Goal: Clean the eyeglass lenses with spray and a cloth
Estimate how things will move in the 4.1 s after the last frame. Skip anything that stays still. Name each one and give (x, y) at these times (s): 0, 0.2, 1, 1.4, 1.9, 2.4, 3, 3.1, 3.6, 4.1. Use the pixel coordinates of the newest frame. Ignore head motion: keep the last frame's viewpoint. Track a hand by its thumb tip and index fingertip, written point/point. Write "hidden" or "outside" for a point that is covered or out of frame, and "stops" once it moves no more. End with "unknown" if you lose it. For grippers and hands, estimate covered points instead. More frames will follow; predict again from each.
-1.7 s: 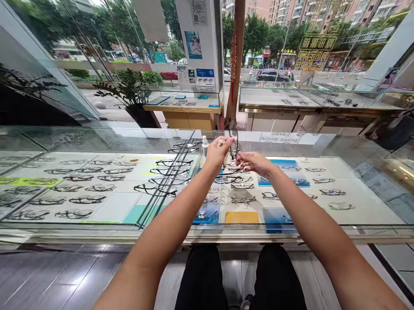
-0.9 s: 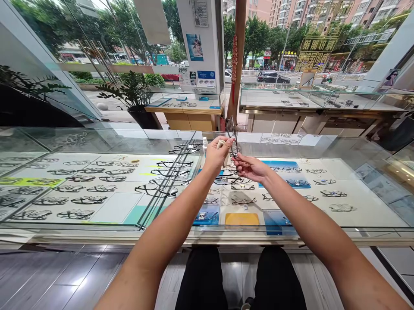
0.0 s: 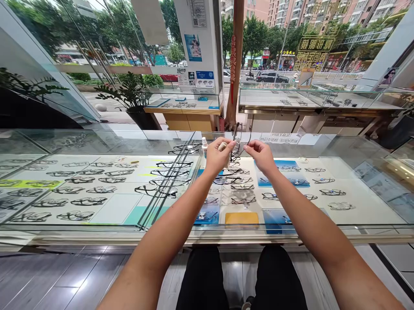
thin dark-framed eyeglasses: (238, 143) (234, 143) (233, 137) (235, 134) (235, 139) (238, 147) (277, 134) stops
beige cleaning cloth: (222, 146) (217, 144) (220, 147) (221, 147) (222, 147) (226, 149) (252, 188) (257, 196) (267, 198) (267, 198)
left hand: (239, 142)/(233, 146) (234, 137)/(229, 142) (235, 139)/(231, 143) (234, 139)/(231, 143) (238, 143)/(234, 146) (243, 147)/(237, 149) (256, 182)/(261, 173) (260, 192)/(266, 183) (247, 154)/(247, 158) (212, 151)/(204, 139)
right hand: (242, 146)/(247, 150) (246, 148)/(248, 150) (236, 155)/(230, 144) (243, 146)/(246, 130) (243, 145)/(244, 136) (235, 154)/(233, 150) (257, 138)/(253, 143) stops

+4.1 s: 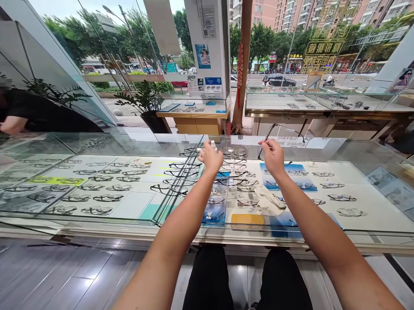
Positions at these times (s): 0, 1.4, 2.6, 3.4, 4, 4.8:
thin dark-framed eyeglasses: (282, 139) (250, 148) (261, 144) (261, 144) (273, 139) (274, 141)
beige cleaning cloth: (272, 199) (272, 199) (272, 199) (272, 199) (272, 199) (262, 184)
small white spray bottle: (213, 148) (237, 152) (214, 143) (213, 146) stops
left hand: (220, 153)/(213, 142) (240, 141)/(238, 153) (218, 145)/(217, 145) (218, 151)/(216, 145) (256, 160)/(256, 162) (263, 171)/(263, 171)
right hand: (263, 143)/(259, 147) (245, 154)/(244, 160) (254, 146)/(253, 151) (254, 146)/(252, 151) (268, 138)/(266, 142) (268, 138)/(265, 142)

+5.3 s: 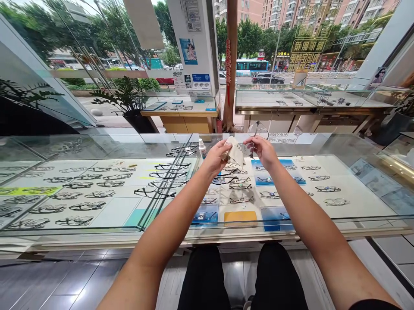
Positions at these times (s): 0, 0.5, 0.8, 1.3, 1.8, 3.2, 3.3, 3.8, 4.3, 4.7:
beige cleaning cloth: (235, 152) (234, 150) (234, 152) (237, 155) (238, 154) (232, 150) (233, 151) (237, 158) stops
left hand: (233, 143)/(231, 140) (234, 144)/(226, 140) (235, 144)/(227, 141) (240, 146)/(233, 148) (240, 145)/(232, 151) (232, 141)/(228, 140) (235, 142)/(232, 142) (240, 145)/(232, 146) (241, 146)/(231, 150) (245, 146)/(239, 152)

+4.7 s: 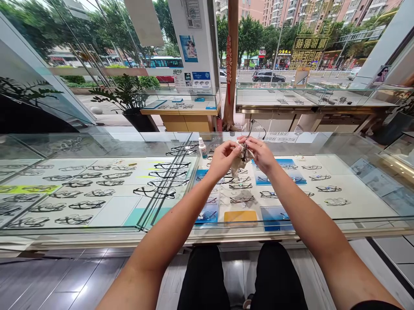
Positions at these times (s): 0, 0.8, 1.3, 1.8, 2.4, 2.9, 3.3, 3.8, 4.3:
left hand: (245, 146)/(239, 151) (249, 153)/(247, 153) (248, 151)/(246, 151) (246, 150)/(248, 149) (248, 153)/(249, 151) (249, 157)/(248, 157) (249, 155)/(245, 152) (242, 145)/(244, 148) (248, 151)/(242, 155)

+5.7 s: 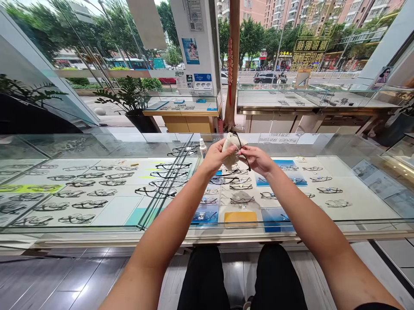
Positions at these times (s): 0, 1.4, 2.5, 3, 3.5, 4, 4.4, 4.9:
thin dark-framed eyeglasses: (238, 150) (237, 151) (262, 133) (254, 135) (235, 142) (237, 136) (232, 135) (233, 136)
beige cleaning cloth: (230, 152) (229, 154) (261, 184) (269, 204) stops
left hand: (239, 146)/(238, 144) (239, 147)/(236, 143) (261, 177)/(260, 166) (236, 148)/(235, 142) (238, 149)/(232, 126) (232, 142)/(217, 125) stops
right hand: (239, 152)/(239, 152) (238, 153)/(238, 154) (259, 132)/(261, 134) (254, 135)/(255, 139) (242, 144)/(244, 151) (246, 146)/(255, 128) (244, 142)/(252, 128) (244, 142)/(252, 130)

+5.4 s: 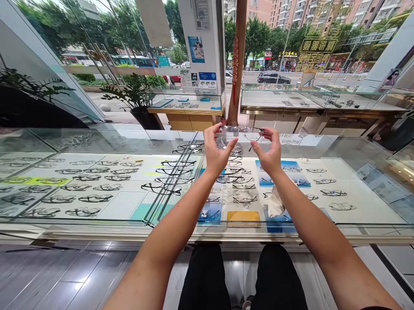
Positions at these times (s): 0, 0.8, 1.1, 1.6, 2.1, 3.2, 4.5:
right hand: (252, 141)/(260, 128) (253, 139)/(259, 126) (253, 140)/(258, 127) (254, 140)/(261, 125) (253, 141)/(261, 125) (252, 144)/(257, 128) (262, 135)/(254, 132)

